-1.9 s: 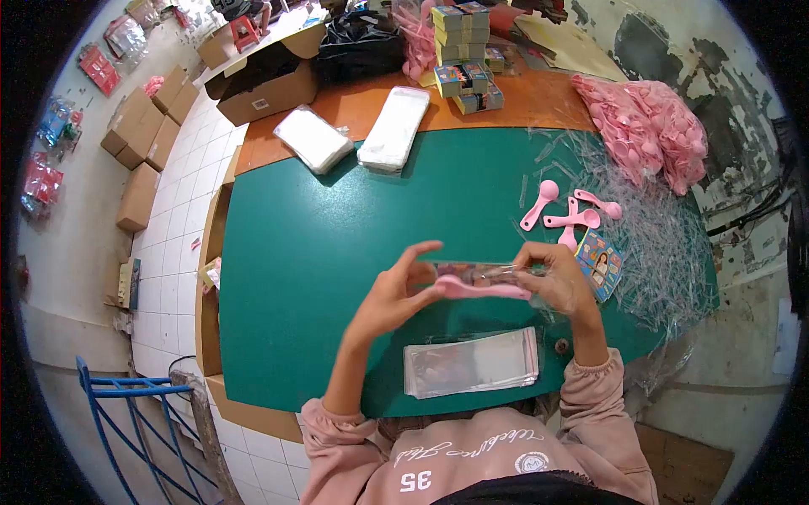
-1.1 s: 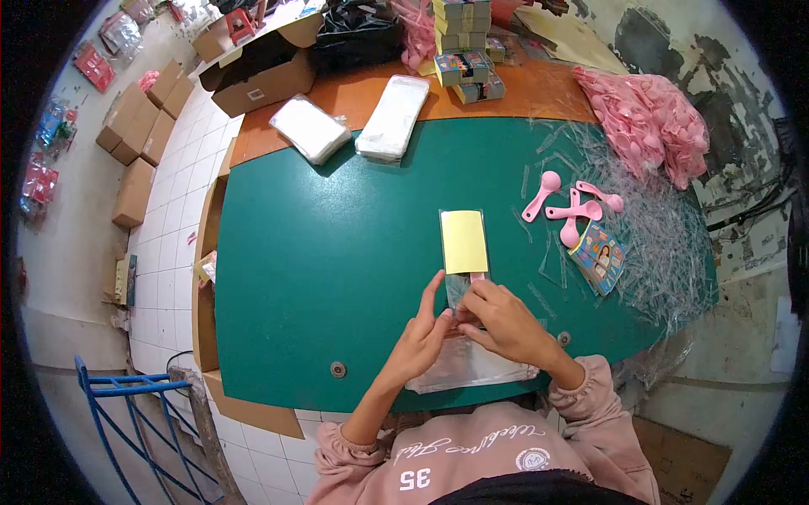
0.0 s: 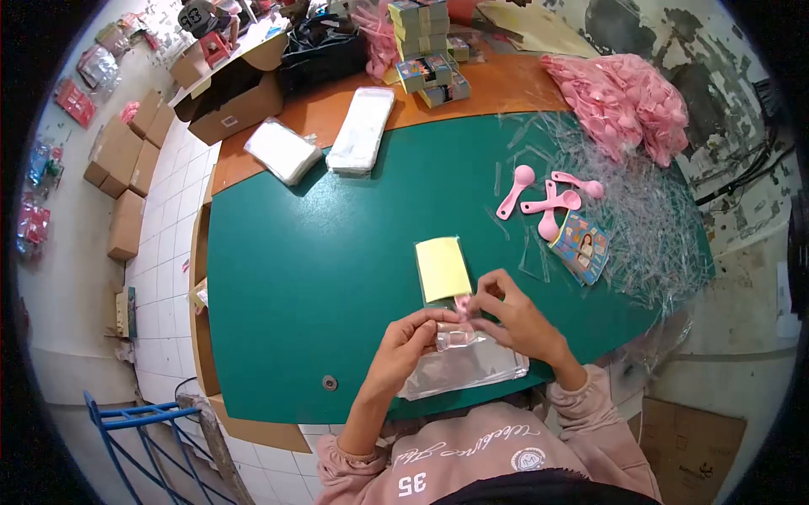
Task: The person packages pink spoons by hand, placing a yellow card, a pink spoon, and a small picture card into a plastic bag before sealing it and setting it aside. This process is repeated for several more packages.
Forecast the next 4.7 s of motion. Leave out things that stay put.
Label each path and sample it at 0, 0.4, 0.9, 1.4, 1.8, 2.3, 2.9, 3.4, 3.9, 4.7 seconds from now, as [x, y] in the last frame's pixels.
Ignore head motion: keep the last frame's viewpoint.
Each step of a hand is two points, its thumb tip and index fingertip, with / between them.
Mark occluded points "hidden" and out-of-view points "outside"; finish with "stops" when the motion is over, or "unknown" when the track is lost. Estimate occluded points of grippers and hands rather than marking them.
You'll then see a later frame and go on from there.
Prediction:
clear bag with yellow card and pink spoon: [445, 280] [448, 288] [444, 293] [443, 291] [442, 295] [205, 292] stops
pink plastic spoon: [516, 191] [516, 191] [516, 191] [516, 191] [516, 191] [512, 193] [562, 194] [536, 320] [535, 300] [522, 310]
clear plastic bag: hidden hidden hidden hidden hidden [460, 358] [467, 353] [473, 336] stops
left hand: [428, 321]/[450, 318] [442, 338]/[440, 323] [444, 338]/[434, 333] [435, 333]/[417, 322] [439, 337]/[433, 305] [220, 314]/[204, 302] [476, 341]/[476, 324] [467, 334]/[467, 323] [474, 328]/[467, 308] [477, 336]/[477, 307]
right hand: [476, 333]/[473, 302] [482, 330]/[482, 317] [472, 318]/[486, 315] [472, 313]/[484, 311] [475, 319]/[473, 300] [500, 206]/[494, 199] [594, 175]/[590, 166] [562, 293]/[560, 284] [571, 283]/[575, 270] [553, 294]/[570, 283]

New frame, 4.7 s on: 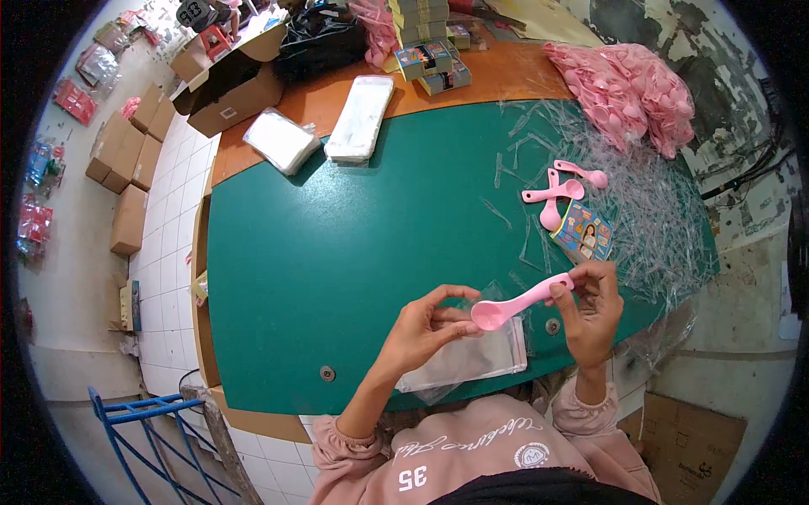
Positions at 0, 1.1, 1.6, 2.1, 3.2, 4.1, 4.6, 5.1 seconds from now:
pink plastic spoon: [521, 302] [440, 342] [450, 339] [447, 339] [463, 335] [451, 287] [455, 299] [456, 298]
picture card with yellow back: [584, 234] [584, 236] [529, 279] [518, 297] [471, 314] [436, 252] [433, 265] [438, 265]
clear plastic bag: [468, 328] [464, 313] [467, 319] [463, 319] [472, 323] [439, 271] [440, 281] [443, 281]
left hand: [475, 327]/[476, 298] [438, 298]/[462, 296] [456, 302]/[477, 297] [453, 299]/[474, 303] [442, 340]/[445, 281] [427, 331]/[412, 296] [429, 335]/[411, 291] [409, 333]/[401, 302]
right hand: [553, 285]/[571, 274] [604, 232]/[614, 218] [561, 262]/[563, 249] [553, 275]/[554, 264] [498, 318]/[505, 303] [459, 346]/[454, 326] [449, 357]/[454, 345] [446, 350]/[448, 335]

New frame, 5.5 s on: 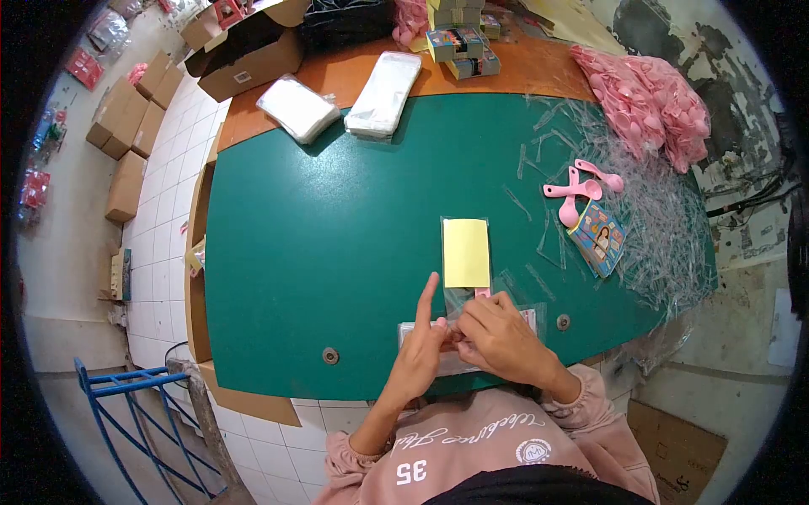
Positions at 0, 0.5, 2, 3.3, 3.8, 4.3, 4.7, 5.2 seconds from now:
pink plastic spoon: [483, 290] [479, 293] [498, 318] hidden hidden hidden hidden hidden
pink plastic spoon: [573, 189] [573, 189] [573, 189] [567, 188] [597, 197] [650, 189] [561, 264] [535, 288]
picture card with yellow back: [466, 252] [463, 253] [472, 278] [200, 232] hidden hidden hidden hidden
clear plastic bag: [466, 269] [464, 272] [474, 284] [200, 238] hidden hidden hidden hidden
clear plastic bag: hidden hidden hidden [472, 342] [478, 325] stops
left hand: [434, 317]/[423, 277] [444, 317]/[455, 290] [465, 339]/[457, 331] [403, 282]/[399, 260] [475, 302]/[479, 288] [483, 304]/[477, 292] [488, 299]/[485, 286] [489, 304]/[492, 282]
right hand: [460, 346]/[463, 333] [596, 281]/[598, 267] [500, 311]/[508, 311] [562, 189]/[558, 178] [619, 189]/[629, 175] [674, 213]/[678, 208] [609, 257]/[615, 251] [575, 280]/[580, 266]

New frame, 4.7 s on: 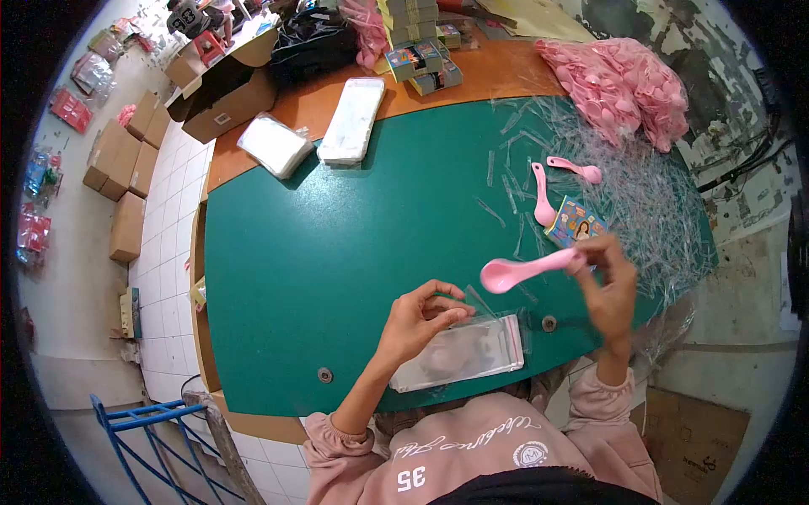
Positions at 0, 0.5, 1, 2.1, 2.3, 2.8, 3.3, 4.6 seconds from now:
pink plastic spoon: [531, 268] [503, 296] [479, 314] [443, 343] [444, 344] [439, 346] [437, 348] [445, 276]
picture card with yellow back: [576, 226] [576, 226] [576, 226] [577, 231] [577, 233] [506, 307] [501, 312] [418, 250]
clear plastic bag: [455, 331] [451, 334] [462, 328] [465, 314] [466, 316] [462, 326] [464, 327] [426, 268]
left hand: [463, 309]/[460, 297] [463, 315]/[467, 293] [466, 325]/[471, 331] [457, 298]/[476, 297] [461, 299]/[480, 298] [459, 306]/[474, 312] [459, 312]/[470, 313] [414, 312]/[399, 277]
right hand: [579, 254]/[585, 247] [543, 283]/[546, 268] [506, 293]/[514, 280] [590, 234]/[603, 214] [594, 230]/[602, 221] [533, 281]/[524, 270] [528, 292]/[517, 279] [453, 332]/[444, 305]

